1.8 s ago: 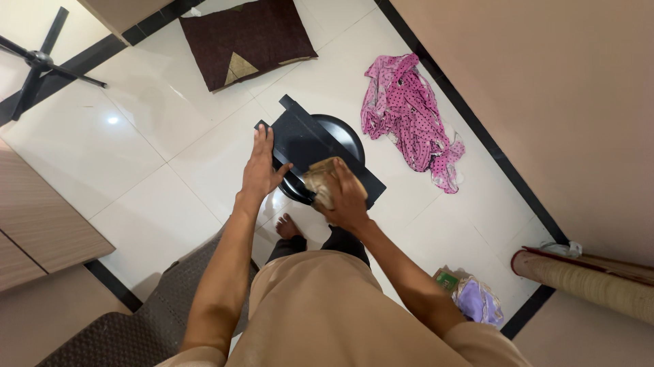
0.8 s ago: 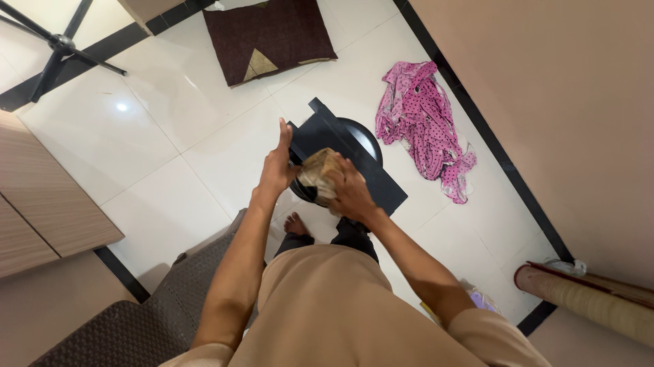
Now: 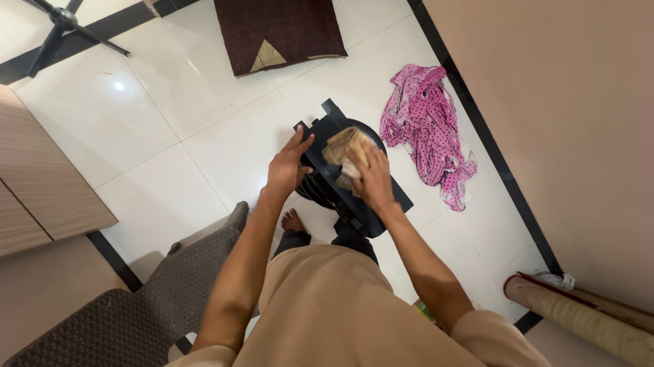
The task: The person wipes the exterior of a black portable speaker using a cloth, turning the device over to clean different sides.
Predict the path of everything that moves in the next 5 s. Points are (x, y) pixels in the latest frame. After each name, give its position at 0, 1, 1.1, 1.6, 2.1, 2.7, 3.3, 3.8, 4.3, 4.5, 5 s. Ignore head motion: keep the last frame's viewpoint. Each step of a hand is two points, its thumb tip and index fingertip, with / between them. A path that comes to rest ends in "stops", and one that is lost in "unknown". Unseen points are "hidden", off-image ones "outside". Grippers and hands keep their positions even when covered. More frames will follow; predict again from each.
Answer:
black portable speaker: (349, 169) (344, 170) (343, 169) (344, 178) (348, 177) (362, 176) (357, 176) (353, 178) (357, 178) stops
tan cleaning cloth: (345, 152) (376, 172) (382, 179) (355, 192) (366, 187) (398, 168) (402, 161) (397, 169) (399, 163) (399, 162) (404, 161)
left hand: (308, 174)/(313, 136) (309, 173)/(308, 131) (308, 174)/(308, 133) (313, 178)/(277, 147) (326, 159)/(297, 147) (358, 139)/(313, 138) (385, 146)/(336, 128) (386, 146)/(342, 120) (342, 177)/(298, 179) (348, 183)/(317, 187) (349, 185)/(318, 188)
right hand: (351, 177)/(348, 149) (376, 187)/(386, 161) (381, 201)/(391, 173) (336, 228)/(359, 184) (343, 225)/(370, 177) (387, 203)/(398, 154) (396, 182)/(393, 152) (392, 185)/(387, 162) (398, 179)/(386, 172) (399, 172)/(386, 169) (403, 168)/(391, 166)

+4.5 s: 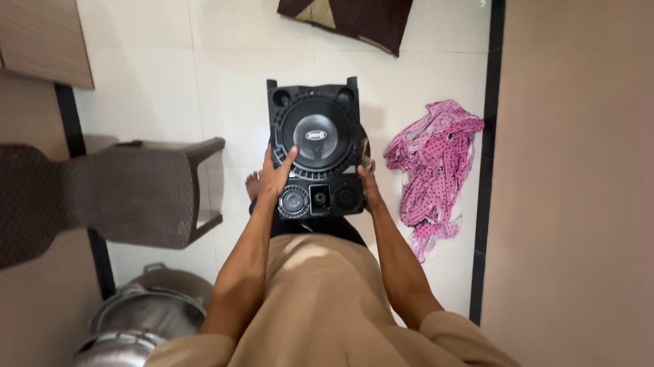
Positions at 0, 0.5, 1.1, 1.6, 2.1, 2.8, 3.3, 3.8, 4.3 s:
tan cleaning cloth: (366, 157) (371, 158) (343, 113) (315, 164) (322, 190) (330, 121) (338, 162) (319, 168) (314, 139)
left hand: (302, 150)/(273, 144) (301, 152)/(273, 144) (304, 151)/(268, 132) (306, 173)/(283, 136) (306, 213)/(287, 140) (301, 217)/(290, 144) (302, 217)/(288, 144) stops
right hand: (360, 166)/(352, 160) (367, 164)/(358, 159) (323, 132)/(350, 105) (311, 193)/(319, 160) (323, 210)/(327, 190) (324, 141)/(334, 116) (341, 180)/(338, 164) (320, 185)/(317, 167) (317, 161)/(325, 123)

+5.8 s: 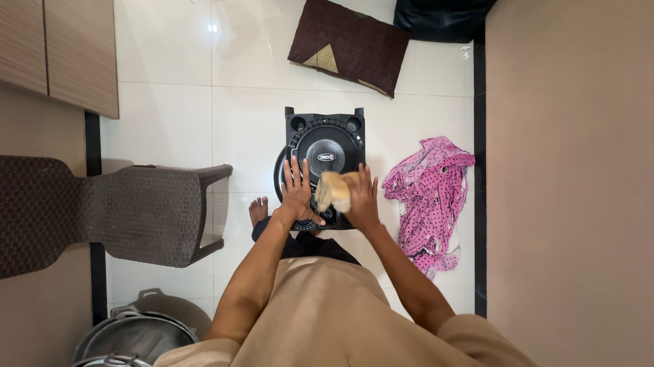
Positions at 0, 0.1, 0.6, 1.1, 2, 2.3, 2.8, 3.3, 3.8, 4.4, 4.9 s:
black portable speaker: (326, 169) (325, 169) (327, 168) (326, 169) (327, 171) (326, 170) (326, 172) (323, 169) (312, 165) (319, 164) (318, 164)
tan cleaning cloth: (334, 191) (329, 195) (319, 159) (337, 178) (330, 144) (343, 157) (338, 205) (317, 159) (342, 162) (292, 201) (329, 197)
left hand: (323, 225)/(303, 160) (324, 225)/(302, 160) (323, 223)/(302, 160) (323, 224)/(302, 159) (324, 227)/(302, 160) (323, 226)/(302, 160) (324, 225)/(303, 159) (311, 225)/(301, 162) (289, 177)/(296, 134) (292, 179)/(308, 126) (292, 178)/(304, 121)
right hand: (336, 201)/(346, 175) (334, 207)/(342, 182) (319, 167)/(326, 141) (338, 191)/(342, 164) (327, 157)/(328, 129) (344, 170)/(347, 146) (340, 220)/(348, 195) (314, 176)/(316, 144) (339, 177)/(353, 154) (284, 207)/(302, 195) (318, 206)/(340, 193)

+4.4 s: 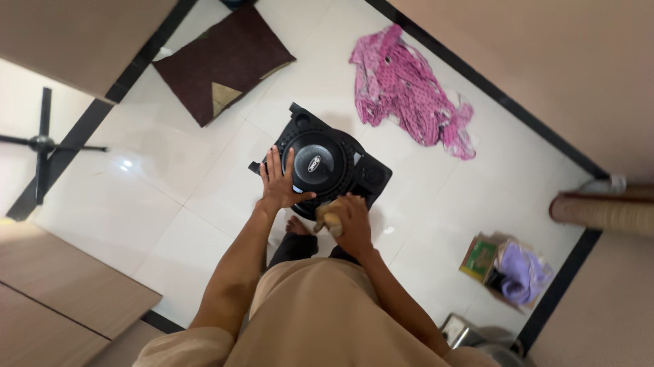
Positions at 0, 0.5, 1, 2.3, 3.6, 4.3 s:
tan cleaning cloth: (329, 216) (353, 185) (332, 189) (333, 188) (343, 172) (305, 174)
left hand: (315, 198)/(289, 149) (314, 197)/(283, 149) (314, 198)/(283, 151) (315, 199)/(281, 155) (302, 221)/(280, 157) (304, 218)/(282, 163)
right hand: (328, 224)/(331, 206) (351, 198)/(358, 175) (320, 207)/(334, 178) (315, 202)/(318, 172) (333, 173)/(339, 150) (293, 184)/(300, 160)

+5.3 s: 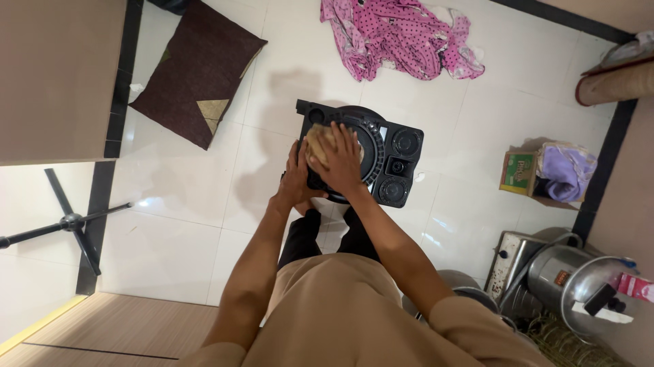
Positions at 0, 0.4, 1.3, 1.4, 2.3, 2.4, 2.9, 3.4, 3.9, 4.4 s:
black portable speaker: (358, 155) (357, 153) (360, 153) (361, 154) (361, 152) (361, 151) (362, 154) (363, 154) (355, 150) (346, 141)
tan cleaning cloth: (322, 146) (326, 176) (318, 162) (322, 160) (316, 121) (329, 108) (328, 109) (322, 124) (342, 125) (354, 111)
left hand: (326, 198)/(304, 139) (319, 195)/(300, 139) (322, 194)/(298, 137) (321, 195)/(298, 138) (324, 195)/(302, 138) (324, 194)/(302, 137) (326, 193)/(304, 137) (326, 193)/(303, 137) (331, 190)/(312, 124) (320, 141)/(310, 118)
right hand: (310, 158)/(317, 132) (314, 189)/(316, 163) (309, 180)/(312, 143) (313, 176)/(318, 141) (313, 134)/(313, 112) (321, 120)/(327, 102) (320, 114)/(330, 101) (320, 136)/(315, 116) (332, 138)/(345, 115) (343, 122)/(361, 102)

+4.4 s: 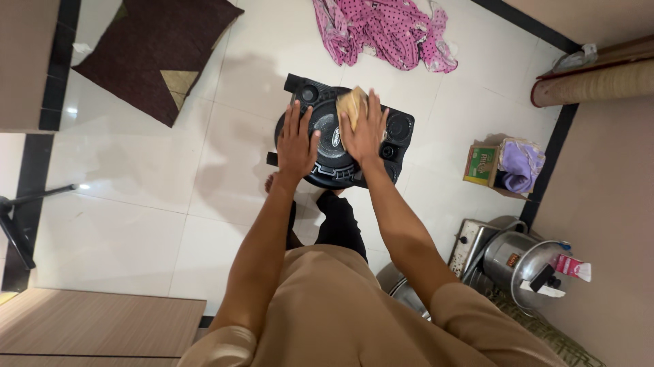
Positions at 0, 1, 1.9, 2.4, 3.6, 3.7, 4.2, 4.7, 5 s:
tan cleaning cloth: (353, 106) (319, 95) (339, 95) (350, 105) (332, 143) (333, 151) (381, 110) (359, 141) (348, 174)
left hand: (317, 134)/(308, 109) (314, 137)/(312, 113) (316, 134)/(313, 113) (313, 132)/(311, 111) (311, 132)/(309, 111) (311, 131)/(309, 111) (308, 132)/(305, 112) (302, 134)/(294, 114) (307, 131)/(301, 109)
right hand: (341, 116)/(359, 97) (313, 100)/(321, 85) (331, 103)/(342, 93) (340, 113)/(355, 89) (324, 157)/(331, 138) (323, 167)/(331, 149) (373, 119)/(388, 103) (347, 155)/(361, 134) (345, 201)/(347, 172)

